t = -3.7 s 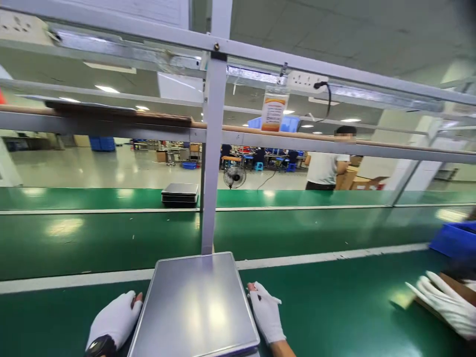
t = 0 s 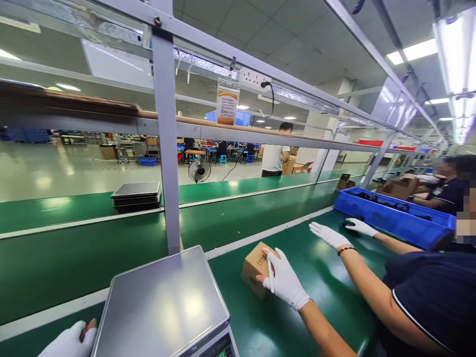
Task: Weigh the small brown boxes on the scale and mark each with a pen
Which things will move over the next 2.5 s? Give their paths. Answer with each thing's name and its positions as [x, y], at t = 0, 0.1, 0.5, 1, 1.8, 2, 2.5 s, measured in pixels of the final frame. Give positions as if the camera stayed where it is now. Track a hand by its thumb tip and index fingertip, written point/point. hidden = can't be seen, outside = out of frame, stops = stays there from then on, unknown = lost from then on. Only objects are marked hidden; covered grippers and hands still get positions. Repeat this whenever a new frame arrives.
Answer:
small brown cardboard box: [258, 268] [256, 268] [218, 247] [169, 287] [169, 287] [170, 286] [167, 283]
white pen: [271, 273] [268, 269] [237, 239] [237, 280] [244, 251] [226, 230] [175, 232]
right hand: [260, 276]/[264, 252] [259, 270]/[262, 248] [223, 244]/[229, 223] [229, 275]/[229, 271] [225, 256]/[227, 265] [203, 237]/[206, 248] [156, 246]/[164, 259]

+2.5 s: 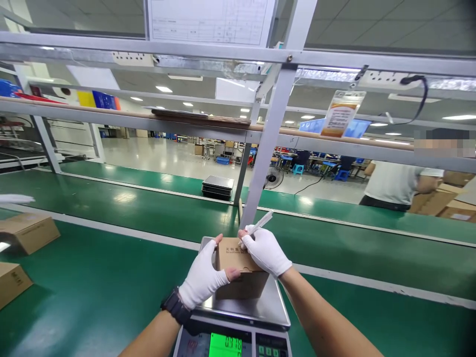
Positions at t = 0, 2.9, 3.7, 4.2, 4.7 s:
small brown cardboard box: [241, 264] [76, 262] [76, 262] hidden hidden
white pen: [257, 227] hidden [300, 287] [296, 289] [295, 291]
left hand: [238, 271]/[221, 237] [171, 272]/[167, 272] [172, 272]/[168, 284] [174, 257]/[170, 269] [174, 252]/[172, 263]

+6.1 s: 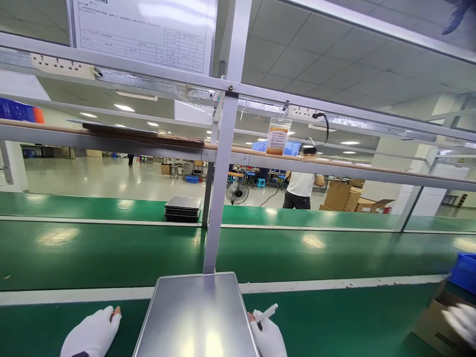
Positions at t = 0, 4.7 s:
white pen: [265, 315] [330, 345]
left hand: [116, 308]/[112, 324] [114, 330]/[105, 346]
right hand: [250, 313]/[251, 314] [315, 341]/[326, 311]

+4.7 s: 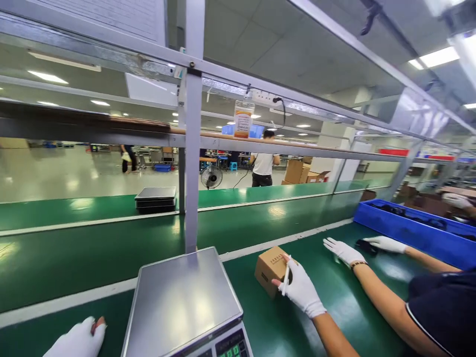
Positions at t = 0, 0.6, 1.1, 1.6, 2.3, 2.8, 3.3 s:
small brown cardboard box: [272, 270] [176, 280] [176, 280] [176, 280] [168, 295] stops
white pen: [286, 276] [255, 276] [247, 286] [255, 262] [191, 234] stops
left hand: [103, 322]/[96, 338] [97, 316]/[90, 334] [101, 311]/[90, 335] unknown
right hand: [277, 277]/[284, 255] [236, 264]/[237, 250] [241, 279]/[239, 277] [239, 259]/[239, 270] [175, 245]/[181, 259] stops

